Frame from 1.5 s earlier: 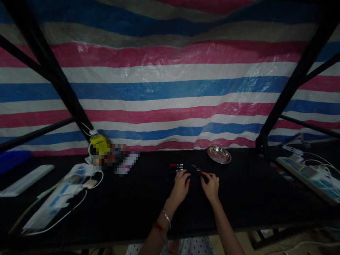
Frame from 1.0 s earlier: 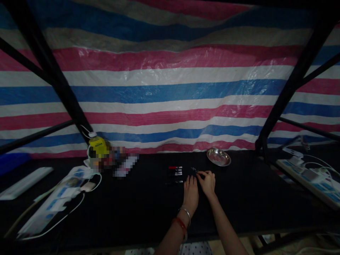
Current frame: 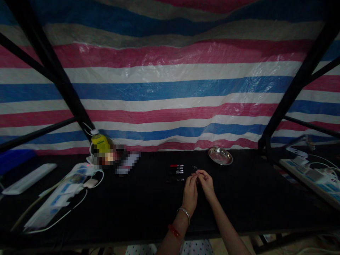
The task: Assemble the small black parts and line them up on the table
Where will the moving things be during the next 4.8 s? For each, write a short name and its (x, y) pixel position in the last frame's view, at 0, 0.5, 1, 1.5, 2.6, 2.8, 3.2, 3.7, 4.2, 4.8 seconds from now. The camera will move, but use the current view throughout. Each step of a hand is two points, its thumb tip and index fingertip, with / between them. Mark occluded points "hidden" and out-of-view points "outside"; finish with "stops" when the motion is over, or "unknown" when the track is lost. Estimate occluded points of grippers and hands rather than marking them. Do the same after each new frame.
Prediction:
left hand: (195, 182)/(199, 175) (193, 181)/(197, 175) (192, 181)/(196, 174) (191, 179)/(192, 173) (191, 179)/(191, 173) (191, 180)/(192, 174) (191, 181)/(189, 174) (168, 173)/(167, 174) stops
right hand: (197, 173)/(196, 173) (197, 172)/(197, 173) (197, 172)/(196, 173) (197, 173)/(195, 172) (194, 175)/(193, 176) (194, 177)/(193, 176) (193, 177)/(192, 175) (187, 174)/(183, 173) (186, 172)/(185, 171) (186, 171)/(185, 171)

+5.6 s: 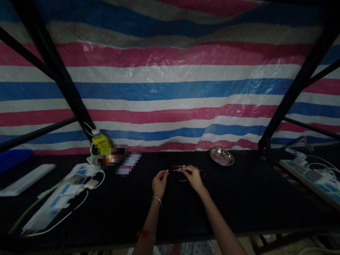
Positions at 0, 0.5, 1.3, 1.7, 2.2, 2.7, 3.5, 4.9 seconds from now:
left hand: (168, 170)/(168, 171) (165, 171)/(164, 170) (167, 170)/(167, 170) (170, 172)/(170, 170) (169, 174)/(169, 174) (169, 175)/(169, 176) (169, 174)/(169, 173) (204, 188)/(205, 183)
right hand: (182, 170)/(180, 170) (173, 165)/(172, 164) (179, 168)/(179, 166) (183, 170)/(183, 171) (183, 173)/(184, 173) (184, 174)/(184, 174) (190, 171)/(188, 172) (203, 164)/(203, 165)

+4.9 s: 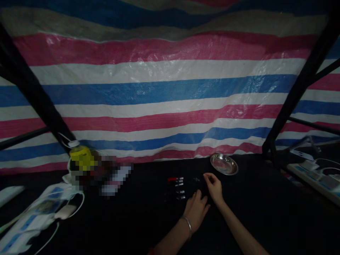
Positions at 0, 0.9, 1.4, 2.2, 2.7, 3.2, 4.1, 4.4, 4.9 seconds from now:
left hand: (207, 206)/(208, 200) (197, 200)/(203, 201) (190, 190)/(195, 186) (188, 189)/(193, 186) (190, 190)/(193, 187) (189, 189)/(188, 179) (169, 184)/(170, 184) (170, 184)/(173, 182) (173, 185)/(177, 179)
right hand: (205, 175)/(204, 176) (202, 177)/(202, 177) (197, 186)/(196, 183) (196, 191)/(193, 187) (195, 191)/(193, 187) (192, 191)/(189, 180) (186, 181)/(187, 180) (187, 179)/(190, 178) (192, 178)/(196, 177)

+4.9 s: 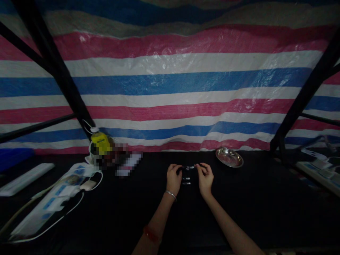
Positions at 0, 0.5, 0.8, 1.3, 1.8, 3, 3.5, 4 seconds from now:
black pen with silver end: (188, 168) (188, 168) (190, 167) (190, 169) (191, 168) (183, 171) (182, 174) (182, 175)
left hand: (179, 171)/(183, 166) (181, 171)/(184, 166) (184, 171)/(186, 166) (183, 171)/(187, 167) (184, 171)/(187, 166) (175, 167)/(176, 173) (174, 170)/(174, 175) (173, 171)/(171, 175)
right hand: (198, 165)/(201, 165) (198, 165)/(201, 164) (199, 165)/(202, 164) (199, 165)/(202, 164) (200, 165)/(201, 163) (190, 170)/(191, 169) (189, 174)/(189, 172) (189, 174)/(188, 173)

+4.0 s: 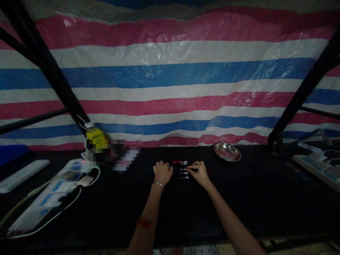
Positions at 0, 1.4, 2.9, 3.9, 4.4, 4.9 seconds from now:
small black pen part: hidden hidden (199, 166) (192, 163) (193, 163) (189, 165)
left hand: (171, 166)/(169, 170) (193, 167)/(199, 164) (195, 171)/(200, 167) (189, 166)/(192, 164) (192, 168)/(195, 167) (188, 165)/(190, 161)
right hand: (187, 169)/(186, 167) (207, 178)/(208, 174) (204, 165)/(202, 163) (194, 165)/(194, 162) (195, 164)/(195, 161) (189, 169)/(187, 165)

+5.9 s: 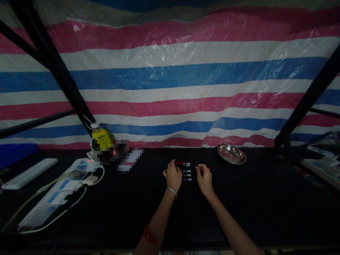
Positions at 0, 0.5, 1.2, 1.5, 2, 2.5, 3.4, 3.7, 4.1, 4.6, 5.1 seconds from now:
red pen with silver end: (183, 164) (183, 164) (184, 164) (185, 163) (186, 163) (189, 164) (194, 165) (193, 164) (192, 164) (184, 164) (183, 163)
left hand: (176, 167)/(176, 160) (175, 169)/(177, 161) (176, 168)/(179, 163) (178, 165)/(181, 162) (178, 166)/(182, 162) (184, 167)/(187, 164) (189, 163)/(191, 164) (185, 161)/(187, 165) (183, 161)/(184, 168) (175, 163)/(176, 167) (174, 163)/(172, 167)
right hand: (197, 167)/(197, 167) (193, 169)/(191, 169) (194, 168)/(193, 167) (194, 168)/(193, 166) (196, 168)/(194, 165) (198, 168)/(195, 161) (202, 165)/(201, 162) (203, 165)/(202, 162) (201, 165)/(200, 162) (193, 165)/(193, 164) (191, 166)/(191, 166)

